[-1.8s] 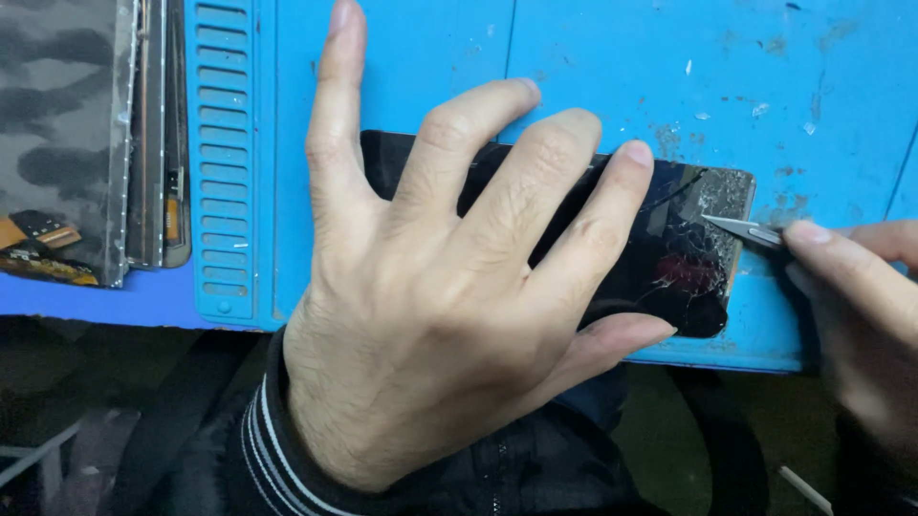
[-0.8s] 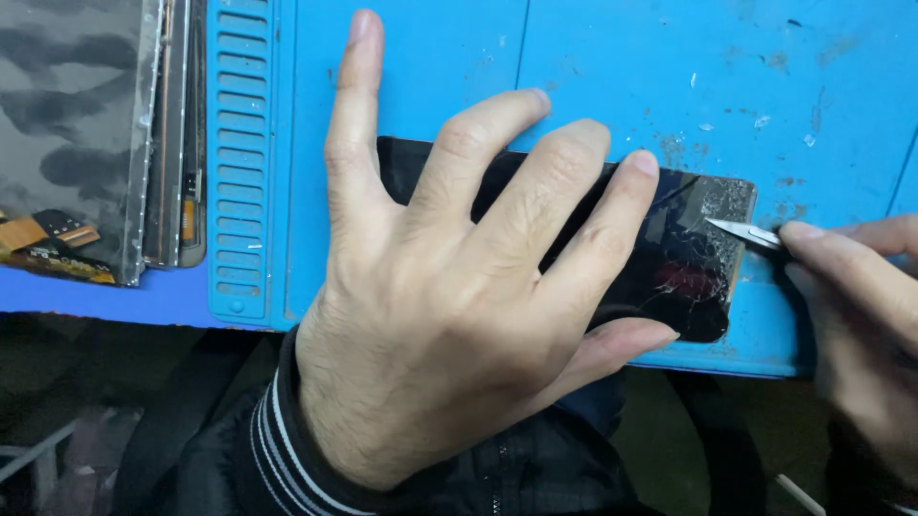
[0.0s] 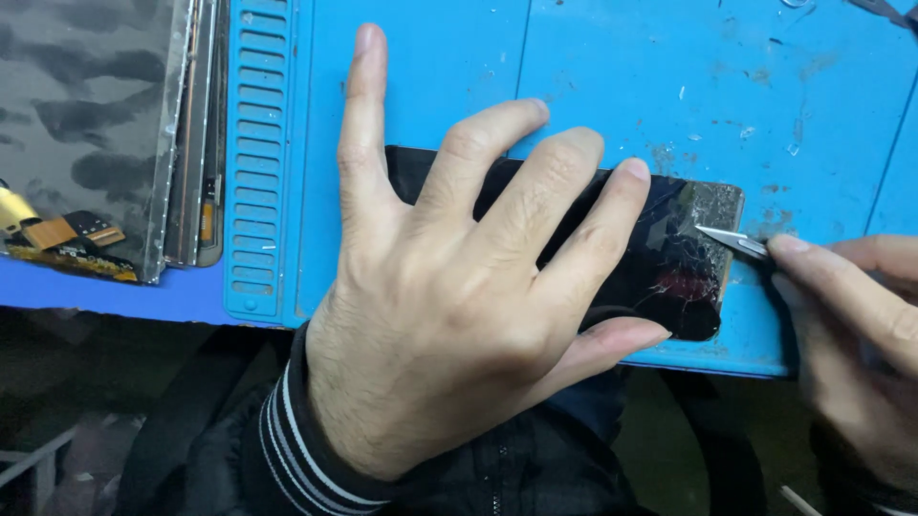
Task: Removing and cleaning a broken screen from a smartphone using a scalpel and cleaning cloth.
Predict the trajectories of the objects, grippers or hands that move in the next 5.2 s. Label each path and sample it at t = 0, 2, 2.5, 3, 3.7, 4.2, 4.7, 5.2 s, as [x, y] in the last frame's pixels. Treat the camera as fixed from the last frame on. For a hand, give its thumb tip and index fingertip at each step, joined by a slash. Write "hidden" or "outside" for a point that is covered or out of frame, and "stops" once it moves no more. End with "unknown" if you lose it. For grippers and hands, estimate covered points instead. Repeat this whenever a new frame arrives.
metal scalpel: [756, 249] hidden hidden [739, 237] [736, 237] [737, 242] [740, 247] [732, 241]

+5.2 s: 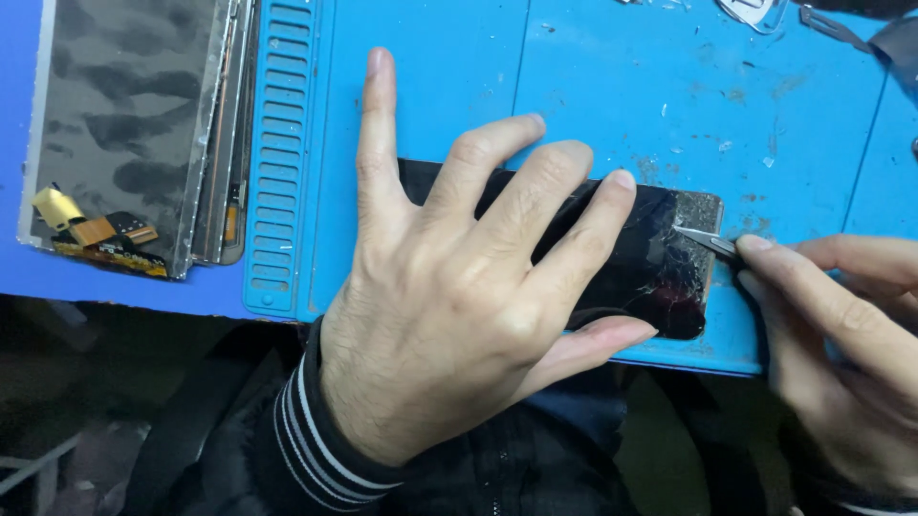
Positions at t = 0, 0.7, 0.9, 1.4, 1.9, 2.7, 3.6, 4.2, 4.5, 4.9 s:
metal scalpel: [727, 248] [730, 247] [738, 249] [733, 244] [736, 245] [740, 244] [743, 242] [742, 238] [743, 234] [738, 242]
right hand: [755, 280]/[756, 253] [764, 280]/[760, 254] [766, 289]/[764, 255] [763, 283]/[761, 252] [761, 278]/[767, 246] [767, 277]/[775, 247] [794, 301]/[766, 246] [784, 282]/[766, 240] [795, 305]/[767, 239] [775, 280]/[763, 240]

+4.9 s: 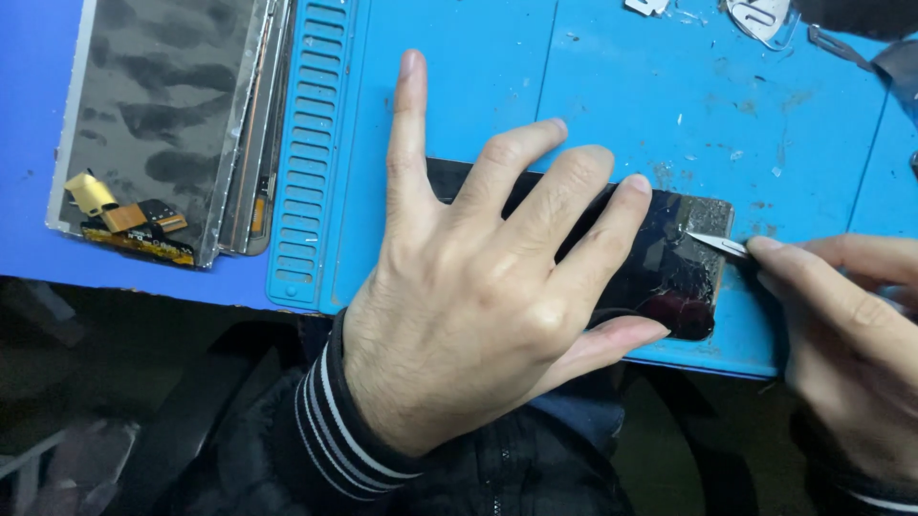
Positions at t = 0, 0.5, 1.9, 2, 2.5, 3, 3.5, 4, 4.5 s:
metal scalpel: [740, 251] [749, 249] [761, 236] [757, 234] [753, 234] [753, 234] [746, 237] [742, 244] [742, 246]
left hand: [665, 334]/[637, 185] [666, 335]/[641, 185] [690, 309]/[655, 172] [688, 317]/[657, 174] [679, 332]/[656, 185] [677, 335]/[654, 185] [674, 336]/[654, 187] stops
right hand: [775, 289]/[765, 249] [790, 304]/[774, 247] [797, 272]/[783, 222] [806, 269]/[776, 222] [804, 265]/[769, 226] [803, 270]/[770, 227] [790, 266]/[763, 228] [787, 265]/[760, 236] [787, 270]/[756, 241]

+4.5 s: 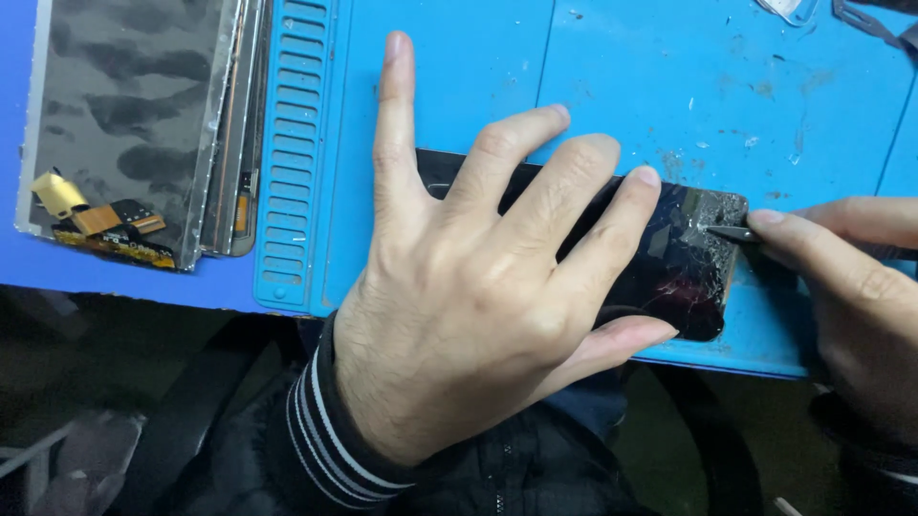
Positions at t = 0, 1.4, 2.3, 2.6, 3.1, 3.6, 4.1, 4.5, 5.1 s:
metal scalpel: [746, 235] [735, 238] [775, 240] [799, 235] [815, 223] [825, 229] [754, 252] [738, 252] [745, 245]
left hand: [671, 335]/[646, 178] [666, 336]/[643, 179] [739, 205]/[707, 240] [737, 153]/[699, 220] [759, 134]/[765, 152] [602, 149]/[622, 140] [691, 358]/[657, 194] [688, 345]/[662, 191] [677, 351]/[656, 197]
right hand: [793, 259]/[760, 230] [794, 284]/[746, 234] [821, 284]/[782, 227] [835, 268]/[832, 222] [834, 247]/[849, 207] [848, 257]/[851, 212] [801, 335]/[763, 255] [816, 326]/[752, 261] [819, 344]/[756, 254]

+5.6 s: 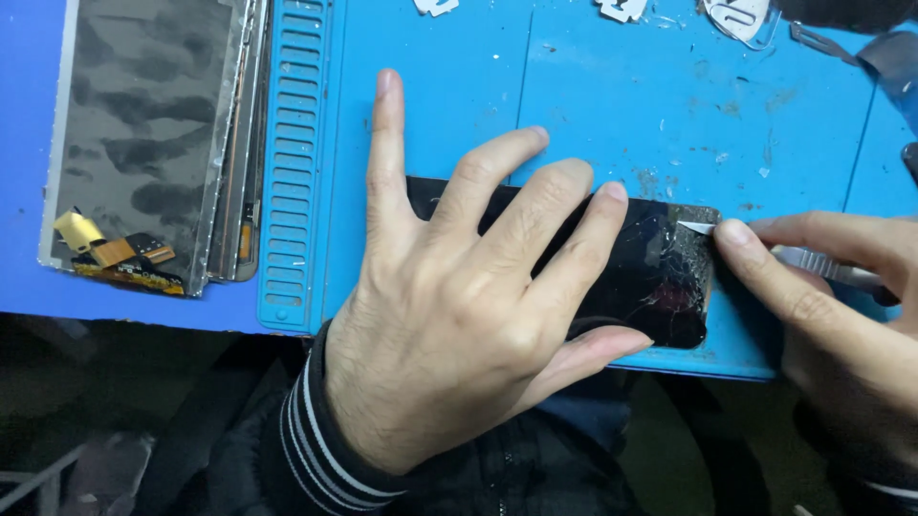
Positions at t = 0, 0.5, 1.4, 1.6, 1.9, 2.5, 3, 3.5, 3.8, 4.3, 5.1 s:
metal scalpel: [711, 229] [721, 231] [706, 229] [714, 233] [709, 225] [746, 216] [801, 221] [734, 233] [731, 215] [736, 209] [743, 228]
right hand: [765, 291]/[706, 243] [799, 312]/[732, 240] [781, 313]/[701, 234] [779, 304]/[729, 241] [786, 307]/[717, 232] [815, 300]/[766, 226] [821, 268]/[825, 209] [826, 247]/[751, 227] [815, 215]/[738, 210] [813, 204]/[745, 207] [821, 218]/[752, 220]

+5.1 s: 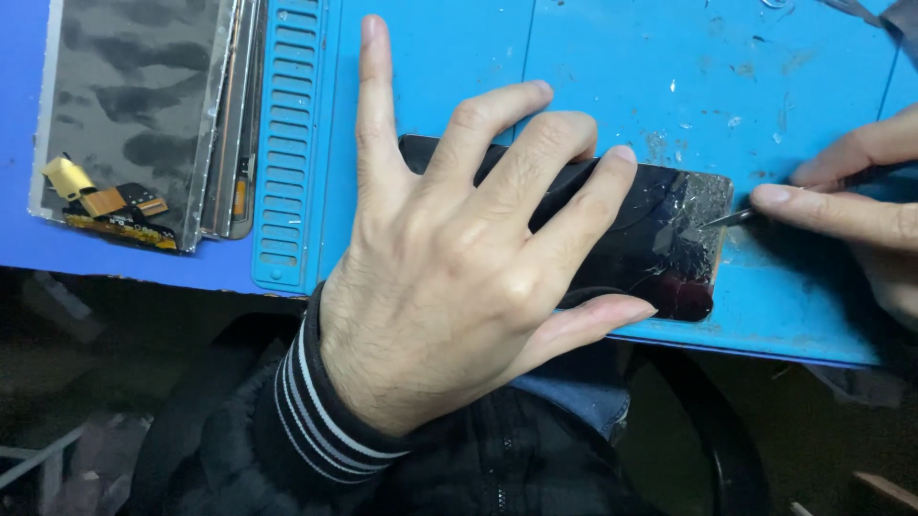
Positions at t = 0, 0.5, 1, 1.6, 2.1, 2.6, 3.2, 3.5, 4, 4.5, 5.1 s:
metal scalpel: [747, 215] [743, 214] [747, 209] [742, 214] [743, 212] [810, 175] [748, 201] [745, 213] [752, 192] [744, 207] [744, 198]
left hand: [648, 310]/[624, 162] [651, 304]/[621, 157] [657, 288]/[628, 152] [652, 301]/[617, 155] [652, 299]/[620, 150] [655, 306]/[620, 158] [662, 302]/[622, 159] [675, 285]/[623, 151] [673, 279]/[617, 155] [671, 286]/[618, 153] [663, 297]/[619, 159]
right hand: [827, 204]/[757, 206] [820, 222]/[757, 203] [823, 220]/[764, 200] [840, 217]/[754, 202] [842, 227]/[754, 196] [840, 212]/[819, 185] [805, 253]/[750, 218] [801, 259]/[745, 224] [796, 243]/[756, 208] [799, 286]/[737, 220] [794, 262]/[745, 217]

